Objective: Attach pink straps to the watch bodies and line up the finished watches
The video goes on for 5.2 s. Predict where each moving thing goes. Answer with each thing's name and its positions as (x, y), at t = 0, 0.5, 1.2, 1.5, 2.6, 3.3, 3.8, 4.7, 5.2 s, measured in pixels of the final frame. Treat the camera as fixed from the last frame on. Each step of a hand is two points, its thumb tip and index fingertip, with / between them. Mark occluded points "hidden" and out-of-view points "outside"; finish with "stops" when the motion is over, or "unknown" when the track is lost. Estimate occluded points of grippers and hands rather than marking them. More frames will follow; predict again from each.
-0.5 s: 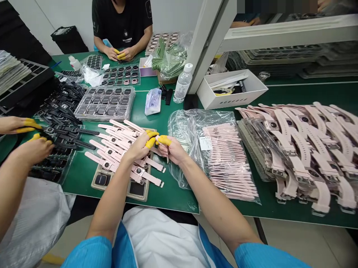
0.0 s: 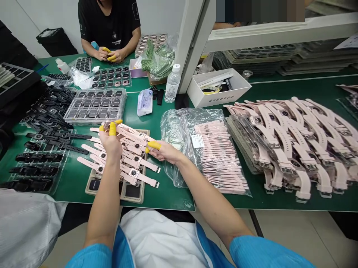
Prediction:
smartwatch with pink straps: (133, 136) (149, 140) (149, 139) (150, 141) (121, 157) (133, 172) stops
clear plastic bag of pink straps: (206, 151) (206, 151) (206, 151) (206, 151) (206, 151) (206, 154) (210, 150) (211, 152) (214, 153)
left hand: (116, 122)/(114, 123) (146, 142)/(155, 134) (147, 142)/(154, 133) (149, 144)/(155, 136) (109, 159)/(116, 159) (121, 187)/(126, 190) (108, 193)/(115, 190) stops
right hand: (145, 144)/(150, 150) (147, 142)/(152, 145) (150, 140)/(153, 142) (150, 141)/(156, 144) (156, 135)/(161, 129) (177, 130)/(187, 121) (195, 138)/(204, 134) (213, 151)/(197, 126) (208, 154)/(199, 129)

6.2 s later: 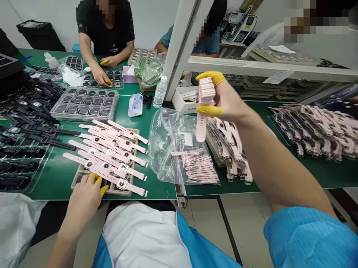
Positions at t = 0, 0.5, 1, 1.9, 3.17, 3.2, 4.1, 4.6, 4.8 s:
square black watch body: (102, 182) (102, 182) (100, 182) (107, 161) (140, 140) (140, 140) (138, 139) (133, 135) (141, 142)
pink watch strap: hidden hidden (191, 134) hidden (146, 144) (147, 144) (150, 153) (140, 152) (143, 157)
bundle of pink straps: (206, 93) (184, 143) stops
left hand: (96, 187)/(97, 186) (100, 186)/(98, 184) (101, 184)/(100, 186) (111, 162)/(108, 160) (137, 142)/(145, 133) (138, 142)/(145, 133) (143, 141)/(141, 137) (134, 136)/(135, 130) (139, 146)/(148, 137)
right hand: (191, 115)/(192, 84) (177, 140)/(178, 125) (194, 138)/(194, 138) unknown

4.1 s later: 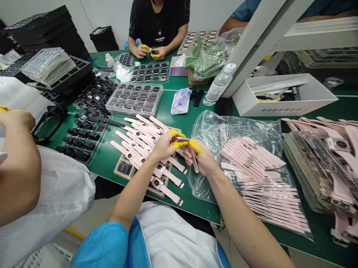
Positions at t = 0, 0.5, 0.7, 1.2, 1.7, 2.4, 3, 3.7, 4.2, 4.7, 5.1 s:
square black watch body: (180, 139) (174, 133) (183, 142) (182, 142) (184, 142) (180, 141) (138, 176) (129, 154) (129, 154) hidden hidden
square black watch body: (124, 168) (124, 168) (124, 168) (124, 168) (124, 168) (124, 168) (124, 167) (123, 166) (121, 165) (125, 152) (175, 132)
pink watch strap: (194, 159) (179, 154) (182, 159) (183, 158) (184, 159) hidden hidden hidden hidden hidden hidden
pink watch strap: hidden hidden hidden hidden hidden hidden hidden hidden (259, 145) (248, 126) (187, 142)
left hand: (186, 143)/(184, 137) (175, 135)/(178, 128) (179, 146)/(193, 139) (182, 143)/(191, 137) (184, 144)/(192, 139) (178, 145)/(186, 132) (125, 171)/(129, 173) (123, 169)/(120, 169) (117, 169)/(118, 170) (128, 156)/(125, 151) (175, 136)/(179, 128)
right hand: (189, 140)/(187, 149) (186, 143)/(189, 146) (183, 146)/(186, 151) (187, 142)/(189, 147) (188, 142)/(192, 147) (188, 144)/(187, 147) (154, 184)/(153, 183) (253, 143)/(252, 138) (266, 150)/(267, 149) (246, 136)/(252, 134) (186, 139)/(184, 142)

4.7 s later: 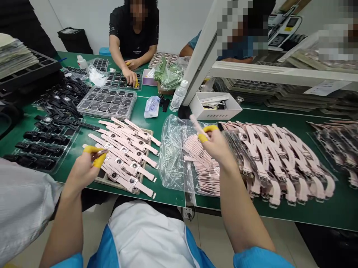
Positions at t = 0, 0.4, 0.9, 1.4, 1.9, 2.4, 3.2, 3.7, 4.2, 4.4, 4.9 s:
square black watch body: (100, 153) (147, 133) (150, 138) (151, 139) (151, 142) (141, 134) (152, 140) stops
pink watch strap: (198, 127) (156, 140) (155, 143) (155, 144) (157, 149) (152, 147) hidden hidden hidden hidden hidden
left hand: (103, 158)/(100, 153) (147, 137)/(151, 129) (146, 143)/(156, 135) (147, 143)/(155, 136) (150, 144)/(156, 141) (145, 132)/(141, 131) (148, 143)/(156, 137) (147, 143)/(157, 136) (150, 145)/(157, 139) stops
right hand: (197, 135)/(201, 133) (156, 137)/(155, 141) (152, 141)/(154, 146) (154, 139)/(154, 146) (154, 139)/(155, 148) (151, 141)/(152, 150) (152, 141)/(153, 145) stops

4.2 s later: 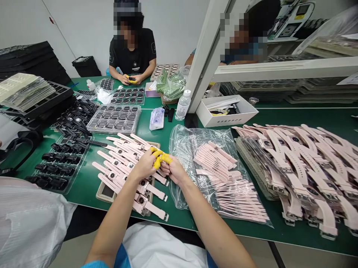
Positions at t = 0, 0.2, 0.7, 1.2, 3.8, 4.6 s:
square black watch body: (159, 156) (160, 155) (159, 156) (142, 154) hidden hidden
beige tray of pink watches: (129, 174) (129, 174) (129, 174) (129, 174) (292, 171) (318, 163)
left hand: (157, 160)/(165, 152) (158, 159)/(165, 153) (158, 160)/(165, 154) (134, 157)/(140, 151) (255, 184)/(237, 180) (281, 165)/(273, 165)
right hand: (159, 156)/(164, 161) (159, 156)/(164, 160) (159, 156)/(163, 160) (155, 163)/(157, 166) outside outside

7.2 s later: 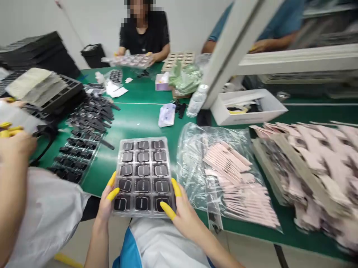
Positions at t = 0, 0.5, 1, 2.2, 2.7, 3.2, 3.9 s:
clear plastic bag of pink straps: (225, 176) (225, 176) (223, 168) (230, 165) (221, 168) (219, 167) (219, 164)
stack of clear trays of watch bodies: (143, 176) (140, 168) (148, 162) stops
left hand: (118, 185)/(117, 172) (119, 177)/(110, 170) (180, 201)/(191, 191) (251, 203)/(251, 179) (248, 213)/(258, 184) (240, 205)/(260, 180) (229, 198)/(251, 179)
right hand: (165, 201)/(170, 178) (220, 163)/(240, 146) (208, 178)/(191, 167) (270, 194)/(282, 179) (275, 208)/(268, 209) (269, 216)/(263, 211) (259, 209)/(255, 210)

